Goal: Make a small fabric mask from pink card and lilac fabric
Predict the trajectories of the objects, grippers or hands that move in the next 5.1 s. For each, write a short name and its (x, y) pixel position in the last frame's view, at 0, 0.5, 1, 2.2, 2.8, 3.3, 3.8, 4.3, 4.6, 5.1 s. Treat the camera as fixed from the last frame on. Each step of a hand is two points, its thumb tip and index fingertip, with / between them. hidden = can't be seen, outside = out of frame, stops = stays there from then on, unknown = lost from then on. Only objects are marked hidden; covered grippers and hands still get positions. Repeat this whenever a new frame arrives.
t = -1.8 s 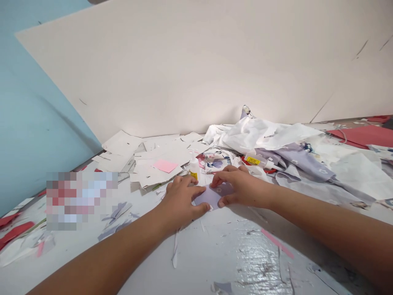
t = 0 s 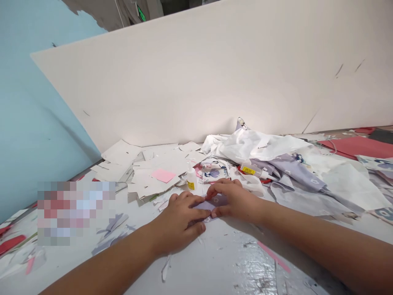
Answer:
left hand: (203, 225)/(215, 218) (196, 235)/(206, 221) (197, 211)/(200, 216) (205, 211)/(208, 199) (206, 215)/(205, 200) (205, 216)/(202, 200) (199, 216)/(198, 201) (206, 214)/(209, 202) (206, 215)/(205, 202) (199, 216)/(198, 203)
right hand: (214, 216)/(209, 200) (226, 214)/(218, 196) (228, 199)/(223, 191) (212, 214)/(207, 204) (216, 220)/(207, 201) (220, 218)/(213, 198) (231, 214)/(221, 196) (210, 215)/(205, 205) (216, 216)/(210, 202) (227, 211)/(220, 197)

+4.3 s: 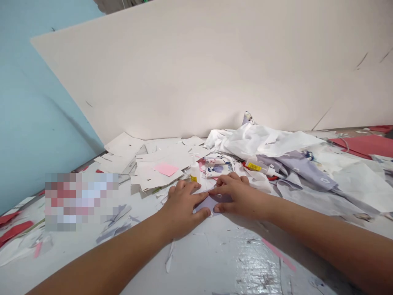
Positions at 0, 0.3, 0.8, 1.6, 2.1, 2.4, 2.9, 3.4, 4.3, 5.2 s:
lilac floral fabric piece on pink card: (210, 203) (210, 203) (210, 203) (210, 203) (210, 203) (210, 203) (213, 200) (213, 199) (199, 173) (212, 189)
left hand: (210, 209)/(213, 197) (209, 210)/(208, 197) (203, 211)/(201, 198) (198, 212)/(202, 199) (199, 214)/(205, 206) (199, 213)/(204, 206) (199, 213)/(205, 206) (196, 207)/(201, 193) (184, 183)/(183, 183) (180, 195)/(193, 194)
right hand: (214, 210)/(209, 200) (220, 211)/(214, 197) (231, 207)/(224, 193) (231, 210)/(221, 193) (238, 192)/(239, 196) (236, 197)/(236, 197) (229, 191)/(234, 191) (227, 189)/(230, 189) (225, 175)/(227, 172) (226, 188)/(219, 179)

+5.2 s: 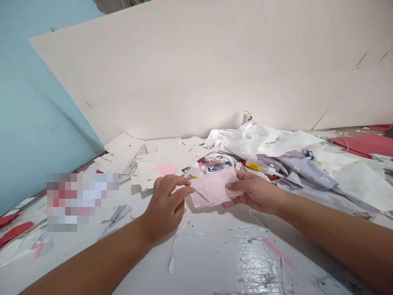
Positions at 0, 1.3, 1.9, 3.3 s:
lilac floral fabric piece on pink card: (213, 188) (206, 204) (206, 210) (198, 198)
red and yellow scissors: hidden hidden (259, 166) (264, 132)
left hand: (180, 195)/(193, 193) (192, 193)/(199, 195) (195, 191)/(200, 196) (199, 197)/(197, 183)
right hand: (226, 187)/(219, 179) (226, 218)/(213, 216) (264, 172)/(262, 173) (266, 142)/(262, 144)

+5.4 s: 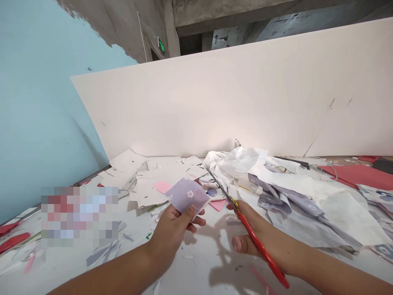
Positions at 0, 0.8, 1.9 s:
left hand: (194, 203)/(197, 205) (195, 206)/(199, 210) (193, 208)/(198, 215)

